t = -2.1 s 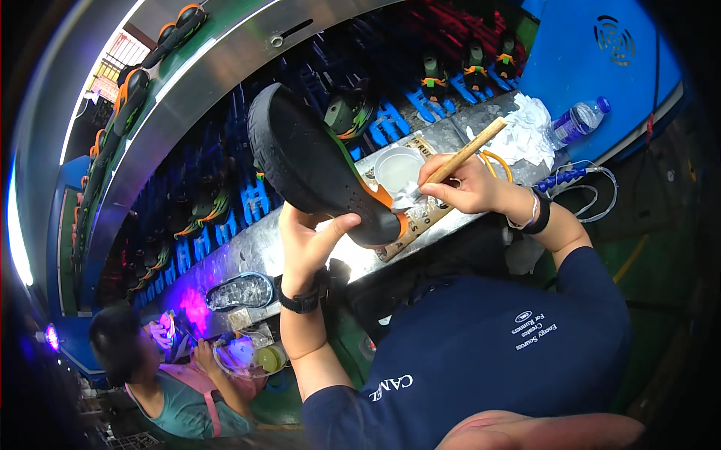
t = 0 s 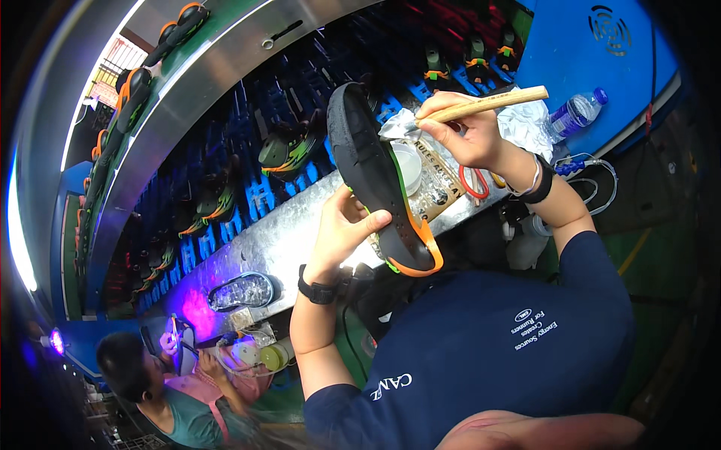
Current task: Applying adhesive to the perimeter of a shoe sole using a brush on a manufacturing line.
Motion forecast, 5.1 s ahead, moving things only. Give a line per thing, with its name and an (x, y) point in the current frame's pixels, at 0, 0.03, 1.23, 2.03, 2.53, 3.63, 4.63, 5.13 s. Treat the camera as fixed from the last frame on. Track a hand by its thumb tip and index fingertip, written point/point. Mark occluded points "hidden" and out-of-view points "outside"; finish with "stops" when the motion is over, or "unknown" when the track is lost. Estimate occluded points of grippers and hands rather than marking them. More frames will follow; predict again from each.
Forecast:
wooden-handled brush with white tip: (473, 107) (473, 108) (624, 184) (613, 168) (589, 162) (430, 142) (438, 142) (451, 166)
black shoe sole with orange and green trim: (377, 180) (377, 180) outside outside outside hidden hidden hidden
black shoe sole with orange and green trim: hidden hidden outside (197, 4) outside (328, 278) (352, 274) (363, 276)
left hand: (388, 215)/(379, 177) (389, 215)/(380, 178) outside (172, 28)/(156, 35) outside (293, 271)/(337, 248) (326, 242)/(358, 235) (341, 238)/(372, 232)
right hand: (424, 130)/(422, 122) (425, 130)/(423, 122) (611, 179)/(605, 169) (586, 154)/(584, 151) (563, 159)/(561, 151) (412, 160)/(414, 155) (420, 165)/(421, 161) (420, 187)/(414, 180)

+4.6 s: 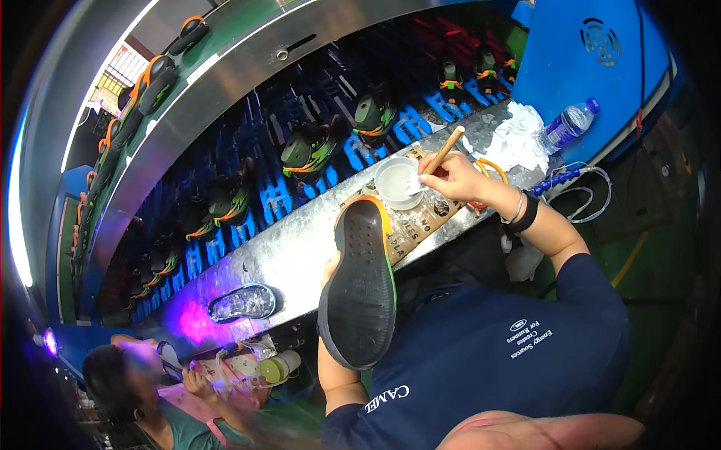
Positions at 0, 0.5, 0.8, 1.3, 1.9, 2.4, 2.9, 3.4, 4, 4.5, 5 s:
wooden-handled brush with white tip: (440, 155) (452, 177) (447, 181) (450, 184) (458, 181) (452, 190) (470, 224) (466, 174) (450, 173) (568, 166) (565, 164)
black shoe sole with orange and green trim: (358, 281) (369, 282) (375, 286) (382, 282) (382, 280) (379, 274) (368, 261) (368, 265) (370, 254) (180, 50) outside
black shoe sole with orange and green trim: hidden hidden hidden hidden hidden hidden hidden hidden hidden (140, 19) (159, 40)
left hand: (334, 250)/(364, 244) (349, 246)/(377, 240) (351, 249)/(379, 243) (353, 248)/(378, 239) (354, 246)/(377, 229) (361, 247)/(359, 208) (348, 238)/(338, 194) (347, 243)/(343, 199) (349, 232)/(340, 190) (181, 92)/(70, 117) (185, 45)/(134, 67)
right hand: (423, 177)/(424, 173) (423, 197)/(418, 191) (413, 200)/(408, 192) (423, 207)/(420, 202) (425, 208)/(423, 205) (415, 215)/(413, 212) (427, 252)/(426, 247) (422, 193)/(422, 191) (413, 199)/(415, 198) (546, 164)/(542, 163) (546, 161)/(541, 162)

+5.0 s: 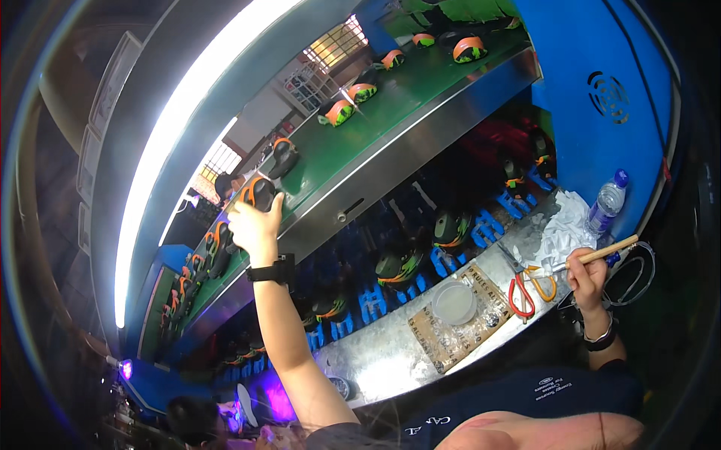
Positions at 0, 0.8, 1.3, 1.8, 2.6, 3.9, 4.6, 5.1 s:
wooden-handled brush with white tip: (593, 255) (566, 263) (476, 270) (477, 278) (473, 300) (485, 289) (479, 301) (470, 296)
black shoe sole with orange and green trim: (259, 195) (228, 230) (363, 351) (371, 341) (372, 312) (369, 314) (383, 303) (405, 311)
left hand: (280, 197)/(241, 207) (239, 229)/(189, 237) (338, 343)/(368, 325) (367, 357)/(361, 334) (393, 348)/(371, 318) (399, 349)/(379, 331) (394, 335)/(374, 305) (409, 344)/(393, 307)
right hand: (574, 260)/(571, 261) (543, 274)/(541, 272) (462, 287)/(465, 284) (464, 299)/(467, 297) (449, 323)/(444, 319) (459, 311)/(455, 306) (452, 320)/(448, 315) (439, 311)/(437, 307)

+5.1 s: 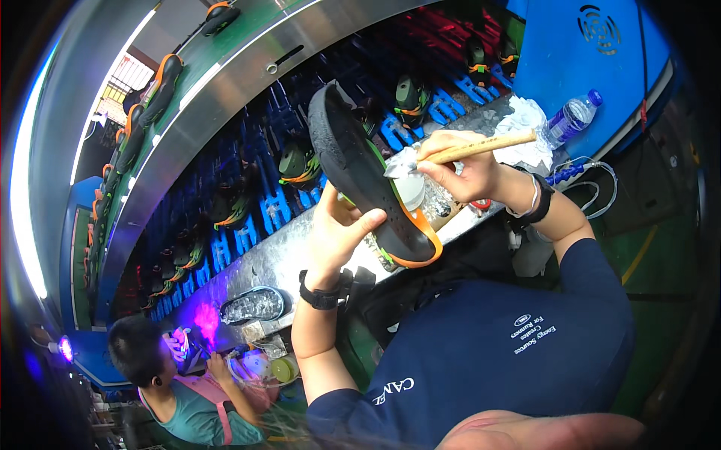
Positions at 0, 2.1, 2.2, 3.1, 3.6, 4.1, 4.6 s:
wooden-handled brush with white tip: (467, 150) (613, 174) (611, 172) (549, 158) (430, 162) (429, 171) (433, 150)
black shoe sole with orange and green trim: (367, 178) outside outside outside hidden hidden hidden
black shoe sole with orange and green trim: (220, 17) (213, 24) (214, 21) (243, 66) (330, 281) (335, 285) (340, 285)
left hand: (384, 213)/(359, 166) (196, 38)/(187, 47) (193, 37)/(187, 45) (232, 20)/(269, 35) (313, 259)/(347, 253) (308, 262)/(336, 254) (318, 269)/(342, 258)
right hand: (425, 168)/(425, 162) (596, 163)/(595, 159) (593, 162)/(592, 157) (513, 163)/(513, 160) (413, 176)/(414, 173) (410, 193)/(409, 188) (415, 168)/(416, 162)

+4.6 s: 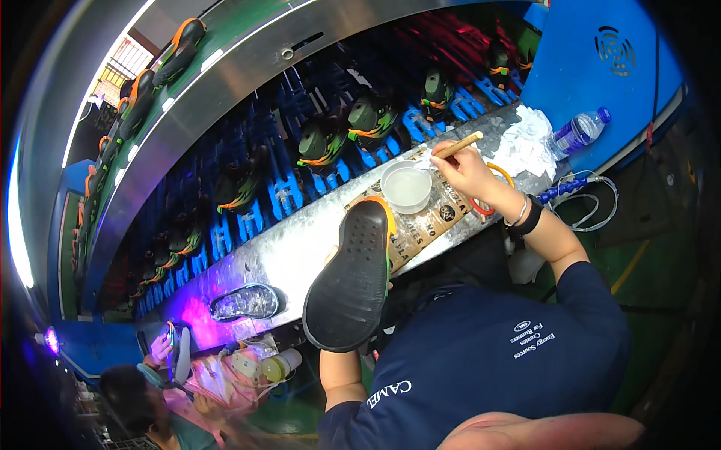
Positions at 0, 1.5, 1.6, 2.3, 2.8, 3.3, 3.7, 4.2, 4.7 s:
wooden-handled brush with white tip: (453, 148) (459, 174) (461, 167) (450, 186) (467, 205) (478, 241) (471, 167) (572, 167) (596, 181)
black shoe sole with orange and green trim: (351, 276) (380, 280) (381, 281) (381, 275) (377, 270) (376, 265) (371, 272) (268, 200) outside
black shoe sole with orange and green trim: (179, 51) (179, 51) (179, 51) (179, 51) (179, 51) (179, 51) (179, 51) (179, 51) (164, 51)
left hand: (338, 258)/(362, 248) (357, 242)/(388, 242) (356, 241)/(386, 241) (354, 238)/(373, 227) (357, 233)/(366, 207) (360, 225)/(367, 199) (355, 232)/(364, 201) (219, 234)/(207, 167) (239, 0)/(218, 16)
right hand: (435, 164)/(435, 159) (428, 200)/(426, 197) (428, 187)/(427, 186) (416, 205)/(417, 202) (429, 234)/(430, 231) (433, 279)/(432, 272) (429, 181)/(431, 179) (547, 164)/(544, 161) (578, 177)/(571, 175)

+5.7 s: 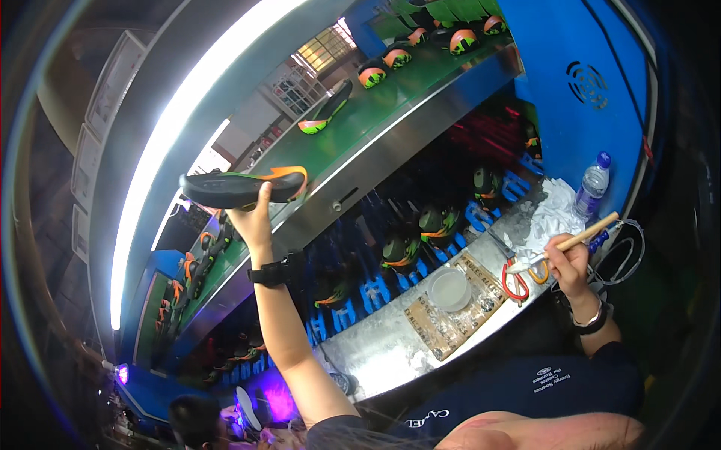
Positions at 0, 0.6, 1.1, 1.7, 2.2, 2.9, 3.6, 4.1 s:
wooden-handled brush with white tip: (571, 242) (469, 257) (485, 256) (473, 281) (480, 283) (478, 277) (466, 285) (458, 267)
black shoe sole with orange and green trim: (244, 188) (385, 334) (372, 312) (371, 297) (371, 317) (385, 293) (397, 298) (408, 303)
left hand: (266, 186)/(238, 177) (358, 339)/(393, 322) (381, 334)/(369, 313) (399, 333)/(383, 310) (417, 343)/(389, 312) (394, 321)/(387, 299) (400, 323)/(399, 303) (410, 328)/(409, 305)
right hand: (551, 249)/(550, 249) (457, 274)/(460, 271) (462, 282)/(461, 279) (451, 305)/(446, 301) (457, 312)/(454, 307) (455, 303)/(452, 299) (438, 299)/(436, 294) (427, 277)/(424, 271)

